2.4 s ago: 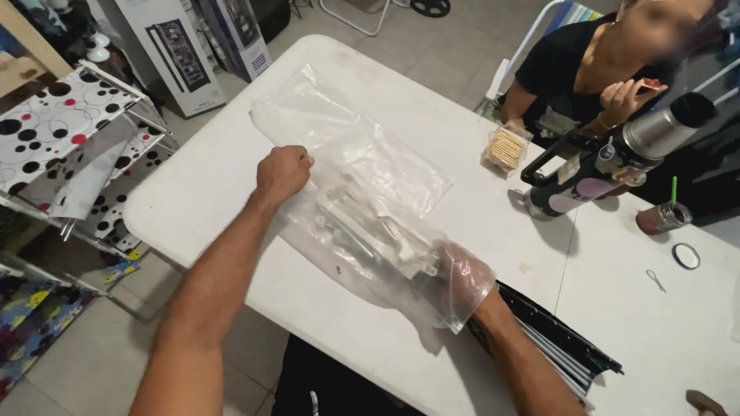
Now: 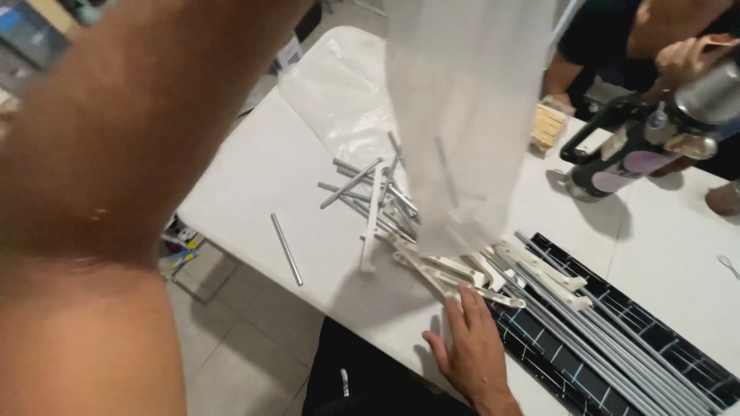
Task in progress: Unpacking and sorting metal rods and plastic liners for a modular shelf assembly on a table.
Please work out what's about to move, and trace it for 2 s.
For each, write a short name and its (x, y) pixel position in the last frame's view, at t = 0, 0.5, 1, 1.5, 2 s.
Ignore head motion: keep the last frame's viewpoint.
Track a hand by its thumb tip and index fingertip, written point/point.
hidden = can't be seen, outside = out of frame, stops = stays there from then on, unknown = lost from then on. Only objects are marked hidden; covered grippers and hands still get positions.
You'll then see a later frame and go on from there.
clear plastic bag: hidden (411, 241) (393, 258) (377, 138) (359, 96)
right hand: (425, 335)/(447, 299) (396, 282)/(404, 265) (490, 210)/(478, 214) (446, 305)/(468, 278) (467, 376)/(487, 351)

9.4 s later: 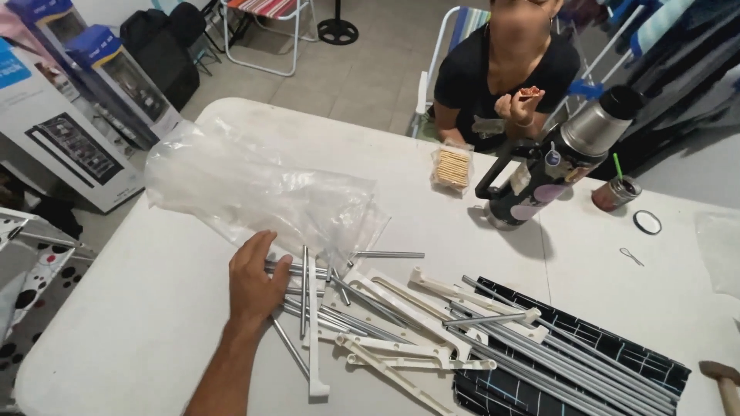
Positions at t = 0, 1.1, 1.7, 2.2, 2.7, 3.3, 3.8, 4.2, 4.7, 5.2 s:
clear plastic bag: (260, 187) (260, 187) (310, 170) (323, 181) stops
bunch of white plastic shelf brackets: (393, 358) (393, 358) (393, 358) (393, 358) (393, 358) (393, 358) (374, 363) (395, 374) (397, 389) (488, 407)
bunch of short metal rods: (318, 289) (318, 289) (329, 258) (343, 258) (344, 265) (323, 277) stops
left hand: (289, 257)/(276, 235) (308, 227)/(303, 216) (340, 228)/(353, 218) (353, 246)/(359, 245) (370, 276)/(379, 255) (290, 333)/(270, 336) (322, 349)/(306, 354) (376, 410)/(378, 384) (394, 396)/(397, 382) outside/(488, 412)

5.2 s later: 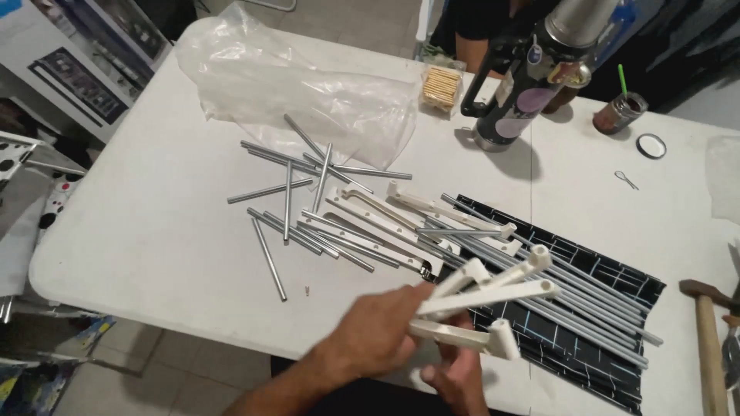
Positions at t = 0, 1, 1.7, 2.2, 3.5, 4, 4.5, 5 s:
bunch of white plastic shelf brackets: (451, 306) (503, 334) (493, 331) (495, 306) (682, 302) (662, 301) stops
bunch of white plastic shelf brackets: (379, 225) (379, 225) (379, 225) (379, 225) (379, 225) (360, 223) (370, 220) (369, 222)
stack of black grid-patterned liners: (543, 298) (543, 298) (543, 298) (543, 298) (531, 309) (525, 305) stops
bunch of long metal rods: (538, 283) (538, 283) (538, 283) (538, 283) (524, 290) (514, 288) stops
left hand: (411, 337)/(436, 294) (360, 249)/(373, 236) (414, 193)/(427, 186) (470, 337)/(488, 296) (491, 344)/(510, 332) (374, 249)/(396, 235) (394, 243)/(386, 220) (380, 231)/(377, 225)
right hand: (429, 371)/(443, 302) (509, 335)/(489, 308) (506, 332)/(489, 308) (492, 307)/(492, 288) (658, 284)/(701, 268) (538, 324)/(544, 307) (465, 332)/(467, 327) (465, 332)/(467, 327)

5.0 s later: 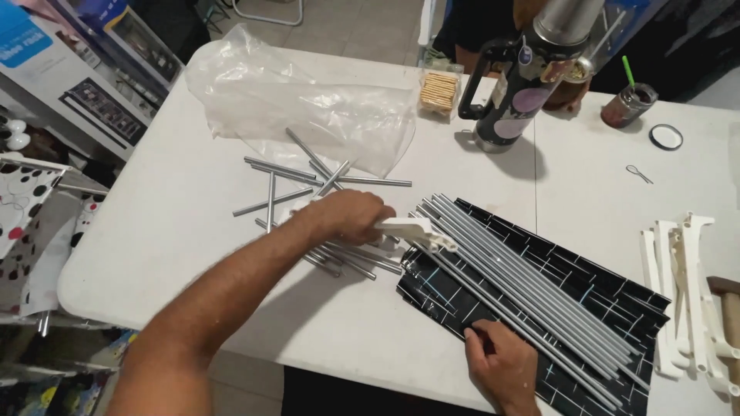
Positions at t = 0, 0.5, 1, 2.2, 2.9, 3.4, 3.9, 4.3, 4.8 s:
bunch of white plastic shelf brackets: (372, 228) (354, 238) (408, 212) (696, 284) (701, 297) stops
stack of black grid-patterned liners: (532, 303) (532, 303) (532, 303) (514, 298) (491, 322) (460, 292) (476, 299) stops
bunch of long metal rods: (520, 291) (520, 291) (520, 291) (503, 282) (475, 297) (453, 274) (463, 277) (472, 267) (466, 263)
left hand: (381, 236)/(379, 230) (364, 247)/(361, 242) (448, 244)/(436, 226) (480, 349)/(497, 348) (423, 332)/(418, 336) (380, 272)/(404, 268) (410, 302)/(415, 294) (413, 304)/(409, 274) (399, 275)/(403, 236)
right hand: (470, 333)/(473, 329) (470, 333)/(471, 329) (456, 327)/(468, 294) (709, 329)/outside (702, 335)/outside (526, 298)/(538, 291) (542, 279)/(545, 283) (562, 310)/(576, 304) (550, 298)/(551, 293)

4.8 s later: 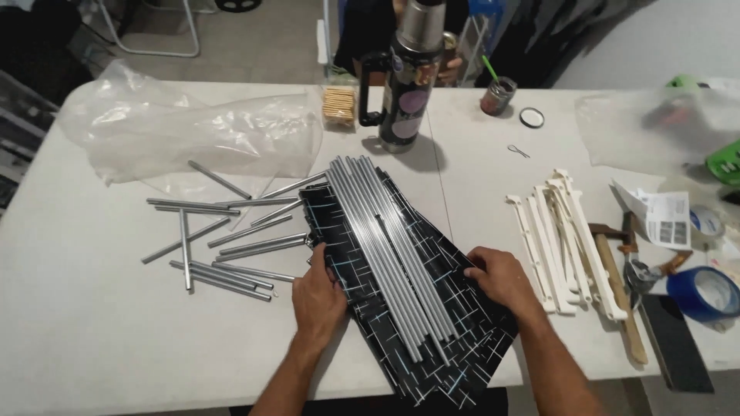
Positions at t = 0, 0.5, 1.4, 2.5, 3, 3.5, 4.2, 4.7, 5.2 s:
stack of black grid-patterned liners: (402, 283) (387, 271) (390, 269) (387, 268) (385, 250) stops
bunch of long metal rods: (391, 257) (377, 241) (389, 242) (386, 242) (387, 229) stops
left hand: (329, 283)/(325, 245) (321, 259)/(317, 233) (333, 275)/(331, 254) (337, 266)/(339, 264) (333, 276)/(331, 283) (327, 280)/(335, 266) (346, 269)/(347, 268) (345, 263)/(347, 259) (353, 272)/(350, 266)
right hand: (465, 270)/(466, 266) (445, 259)/(446, 250) (450, 274)/(458, 250) (464, 274)/(473, 246) (458, 282)/(467, 254) (455, 283)/(465, 258) unknown

